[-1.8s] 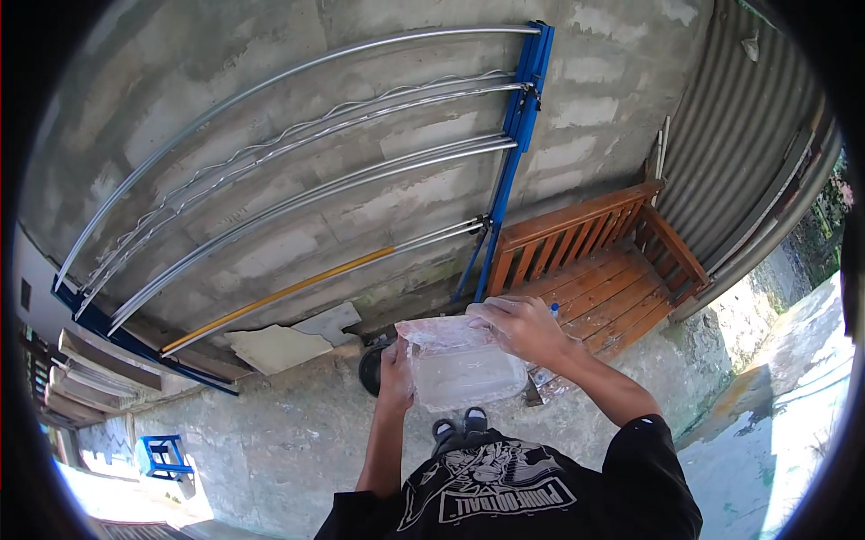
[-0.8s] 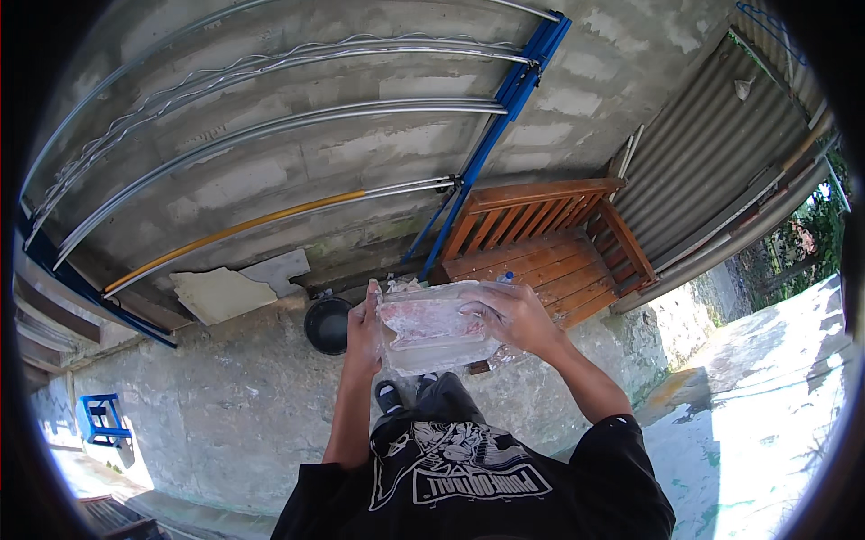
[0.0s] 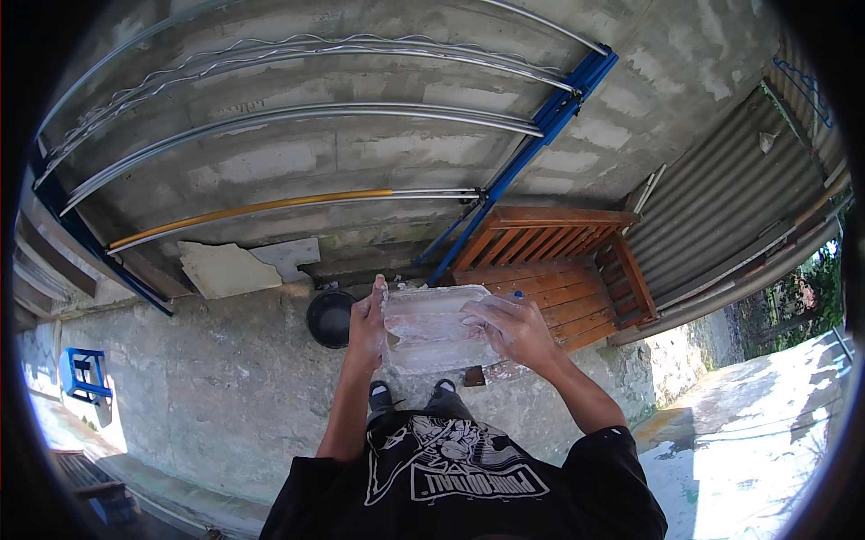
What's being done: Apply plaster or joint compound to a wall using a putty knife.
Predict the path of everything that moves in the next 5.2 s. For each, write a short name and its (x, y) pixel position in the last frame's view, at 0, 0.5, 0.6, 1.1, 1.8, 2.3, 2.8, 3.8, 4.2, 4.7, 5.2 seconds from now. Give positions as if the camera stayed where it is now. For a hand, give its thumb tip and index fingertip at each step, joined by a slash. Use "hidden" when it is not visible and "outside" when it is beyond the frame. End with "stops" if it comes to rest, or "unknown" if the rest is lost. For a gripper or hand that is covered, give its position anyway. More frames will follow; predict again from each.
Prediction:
clear plastic tub of plaster: (438, 333) (434, 338) (433, 342) (415, 334) (407, 346) (415, 345) (436, 346) (440, 353) (437, 352) (421, 355) (410, 362)
flat red plaster-covered scraper: (435, 321) (435, 307) (427, 312) (413, 341) (404, 335) (411, 337) (432, 329) (439, 334) (433, 340) (417, 342) (399, 349)
left hand: (377, 281)/(403, 302) (371, 283)/(392, 308) (368, 284)/(392, 312) (351, 290)/(381, 311) (345, 296)/(375, 318) (349, 297)/(378, 318) (366, 294)/(388, 312) (375, 300)/(399, 316) (373, 300)/(398, 321) (349, 309)/(372, 327) (338, 318)/(364, 330)
right hand: (477, 331)/(467, 308) (478, 308)/(467, 288) (472, 311)/(456, 293) (462, 338)/(441, 319) (447, 330)/(425, 312) (457, 332)/(438, 317) (479, 327)/(463, 308) (480, 338)/(473, 315) (469, 346)/(459, 321) (465, 338)/(447, 321) (448, 343)/(424, 326)

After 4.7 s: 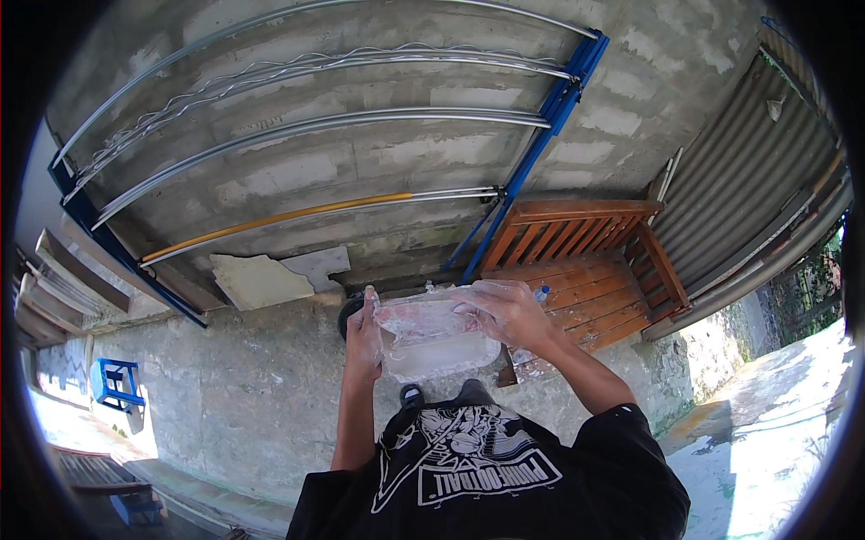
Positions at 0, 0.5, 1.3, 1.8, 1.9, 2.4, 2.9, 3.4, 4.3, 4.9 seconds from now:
flat red plaster-covered scraper: (427, 319) (411, 327) (416, 339) (423, 311) (426, 312) (430, 297) (427, 322) (422, 289) (426, 283) (437, 295)
left hand: (367, 296)/(390, 312) (356, 304)/(382, 316) (356, 309)/(386, 323) (371, 306)/(401, 322) (373, 305)/(401, 322) (375, 293)/(402, 308) (367, 286)/(390, 298) (368, 287)/(395, 297) (377, 296)/(398, 299) (410, 308)/(416, 314)
right hand: (475, 315)/(454, 295) (460, 321)/(433, 302) (459, 336)/(438, 316) (475, 319)/(458, 291) (472, 315)/(456, 292) (470, 304)/(458, 279) (479, 316)/(458, 291) (468, 292)/(446, 265) (472, 284)/(454, 263) (477, 290)/(470, 268)

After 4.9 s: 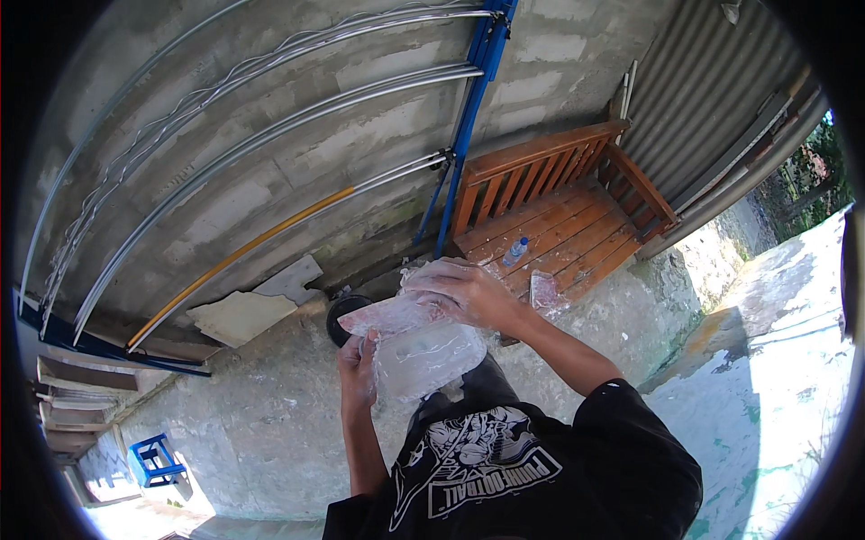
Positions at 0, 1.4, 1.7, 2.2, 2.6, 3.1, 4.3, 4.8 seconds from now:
clear plastic tub of plaster: (427, 352) (433, 359) (419, 348) (404, 347) (402, 354) (396, 357) (402, 313) (431, 289)
flat red plaster-covered scraper: (393, 316) (406, 352) (393, 343) (376, 342) (373, 350) (368, 351) (373, 300) (400, 273)
small plastic scoop cup: hidden (506, 300) (501, 296) (426, 306) hidden hidden (437, 279) (452, 271)
left hand: (372, 333)/(381, 336) (392, 359)/(396, 363) (383, 352)/(385, 354) (366, 353)/(369, 353) (361, 361)/(360, 360) (355, 360)/(355, 359) (366, 322)/(374, 322) (396, 300)/(402, 294)
right hand: (434, 302)/(417, 283) (513, 298)/(518, 295) (507, 297)/(511, 297) (432, 309)/(433, 301) (428, 310)/(429, 309) (424, 313)/(427, 312) (443, 284)/(451, 280) (455, 288)/(461, 273)

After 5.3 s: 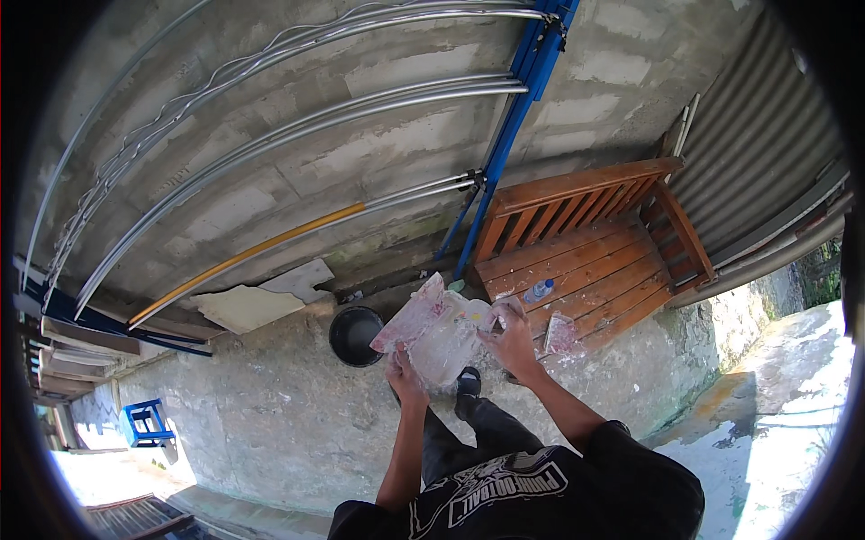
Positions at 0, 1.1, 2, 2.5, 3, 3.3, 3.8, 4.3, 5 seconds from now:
clear plastic tub of plaster: (442, 343) (466, 361) (453, 379) (375, 437) (325, 492) (307, 518) (266, 520) (218, 503) (171, 511)
flat red plaster-covered scraper: (411, 315) (445, 342) (423, 341) (343, 442) (302, 523) outside outside (204, 524) (158, 525)
small plastic scoop cup: (477, 316) (516, 342) hidden hidden hidden hidden hidden hidden hidden
left hand: (398, 346)/(410, 344) (430, 351)/(435, 351) (392, 364)/(410, 356) (308, 441)/(324, 429) (273, 502)/(286, 495) (263, 532)/(276, 523) outside/(250, 529) (210, 531)/(215, 517) (168, 531)/(171, 521)
right hand: (481, 336)/(493, 325) (521, 339)/(525, 335) (464, 337)/(441, 316) (376, 428)/(349, 422) (319, 503)/(296, 503) (285, 527)/(268, 523) (246, 527)/(236, 522) (195, 500)/(188, 505) (147, 506)/(143, 509)

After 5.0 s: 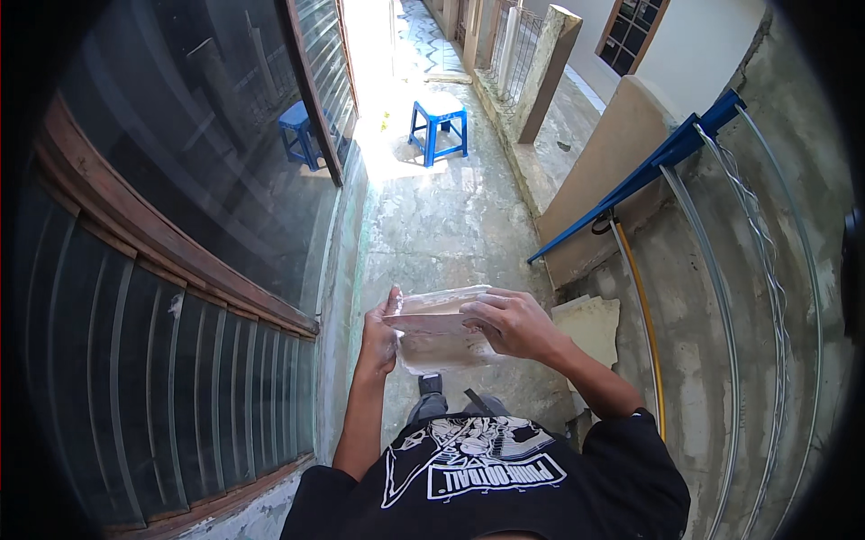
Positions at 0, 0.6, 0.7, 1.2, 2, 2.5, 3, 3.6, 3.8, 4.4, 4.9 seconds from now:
clear plastic tub of plaster: (447, 332) (438, 198) (442, 177) (457, 107) (454, 49) (457, 36) (452, 32) (441, 32) (442, 27) (437, 32) (436, 35)
flat red plaster-covered scraper: (434, 324) (428, 165) (430, 140) (449, 78) (451, 33) (450, 17) (450, 19) (440, 16) (441, 17) (437, 20) (429, 17)
left hand: (394, 292)/(413, 299) (394, 167)/(411, 180) (397, 148)/(413, 160) (424, 88)/(436, 97) (429, 37)/(438, 45) (429, 28)/(437, 33) (427, 25)/(434, 31) (416, 26)/(423, 32) (416, 21)/(424, 27) (412, 25)/(419, 33) (409, 31)/(416, 35)
right hand: (478, 321)/(470, 308) (462, 166)/(457, 156) (462, 142)/(458, 134) (473, 81)/(468, 74) (468, 33)/(464, 29) (464, 17)/(460, 14) (462, 18)/(458, 16) (453, 15)/(450, 12) (452, 14)/(449, 12) (449, 18)/(445, 15) (442, 16)/(438, 13)

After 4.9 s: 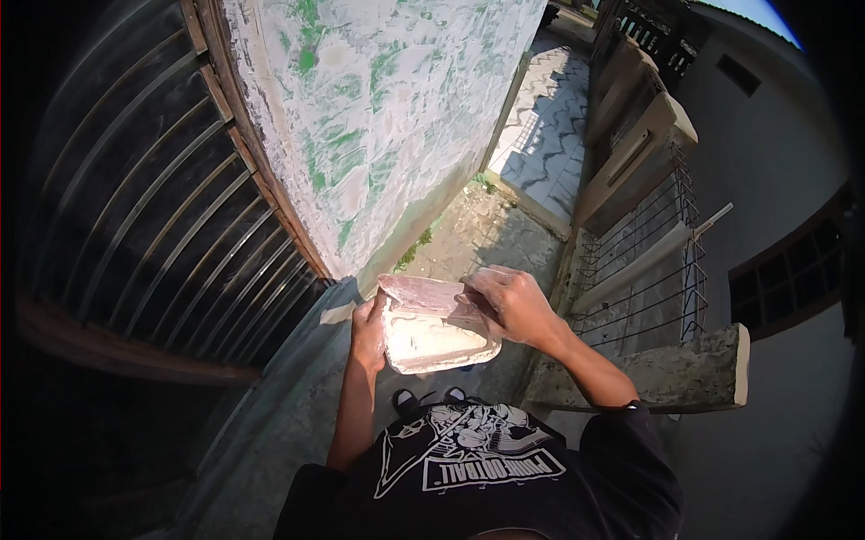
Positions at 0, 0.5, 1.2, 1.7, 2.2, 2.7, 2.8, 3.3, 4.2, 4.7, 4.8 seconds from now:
clear plastic tub of plaster: (439, 329) (415, 342) (385, 344) (369, 353) (359, 360) (372, 357) (371, 350) (388, 326) (460, 189) (496, 87) (499, 75)
flat red plaster-covered scraper: (431, 296) (401, 312) (370, 360) (355, 372) (345, 376) (344, 332) (348, 343) (369, 311) (467, 135) (507, 28) (508, 14)
left hand: (380, 288)/(401, 296) (353, 295)/(376, 309) (327, 306)/(352, 319) (308, 323)/(335, 330) (294, 328)/(321, 332) (301, 317)/(326, 320) (304, 313)/(330, 318) (325, 289)/(348, 298) (414, 150)/(430, 162) (441, 57)/(455, 67) (439, 45)/(458, 58)
right hand: (472, 308)/(468, 290) (444, 321)/(441, 303) (409, 349)/(403, 334) (399, 360)/(383, 346) (385, 370)/(377, 353) (392, 334)/(383, 313) (393, 340)/(385, 322) (415, 310)/(411, 292) (501, 146)/(494, 137) (547, 43)/(536, 34) (548, 28)/(539, 22)

